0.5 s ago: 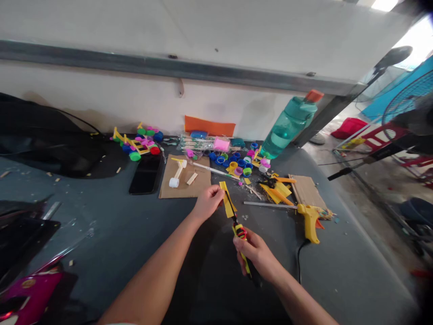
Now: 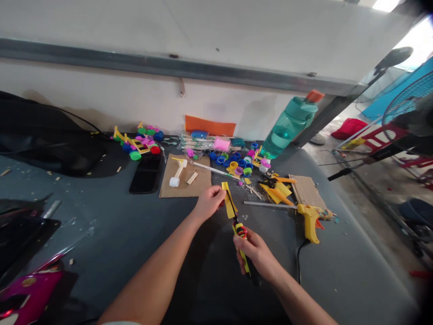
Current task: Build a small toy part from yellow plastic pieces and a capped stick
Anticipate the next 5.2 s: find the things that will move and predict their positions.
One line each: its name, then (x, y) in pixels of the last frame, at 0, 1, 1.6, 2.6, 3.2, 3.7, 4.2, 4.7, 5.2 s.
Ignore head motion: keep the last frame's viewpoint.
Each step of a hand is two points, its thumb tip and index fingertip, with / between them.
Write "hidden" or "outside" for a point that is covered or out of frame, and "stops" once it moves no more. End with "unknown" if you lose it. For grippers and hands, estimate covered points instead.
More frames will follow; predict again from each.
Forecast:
yellow and black cutting snips: (241, 237) (242, 235) (241, 236) (250, 226) (261, 243) (311, 170) (293, 166) stops
left hand: (226, 191)/(222, 201) (229, 195)/(224, 204) (227, 191)/(222, 201) (215, 183)/(212, 193) (211, 181)/(209, 192) (212, 181)/(210, 191) (213, 181)/(212, 192) (217, 181)/(215, 191) (214, 181)/(216, 183)
right hand: (233, 236)/(237, 243) (234, 233)/(238, 241) (233, 235)/(237, 242) (252, 230)/(241, 235) (261, 273)/(248, 239) (318, 181)/(313, 166) (303, 167)/(291, 161) (219, 198)/(218, 194) (277, 171)/(280, 163)

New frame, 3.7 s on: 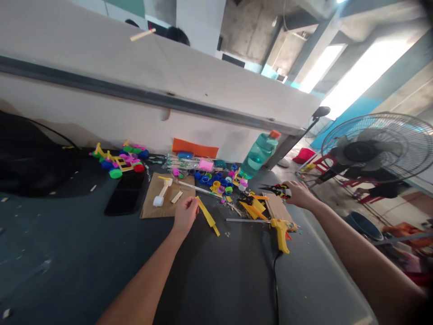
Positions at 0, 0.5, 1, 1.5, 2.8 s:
yellow and black cutting snips: (279, 190) (266, 186) stops
yellow plastic strip: (208, 216) (208, 216) (211, 219) (210, 222) (213, 206)
left hand: (198, 200)/(196, 210) (199, 200)/(198, 211) (203, 199)/(201, 210) (200, 200)/(202, 202) (206, 202)/(203, 210)
right hand: (285, 199)/(281, 186) (274, 187)/(265, 182) (205, 216)/(203, 213) (254, 191)/(256, 183) (220, 208)/(221, 213)

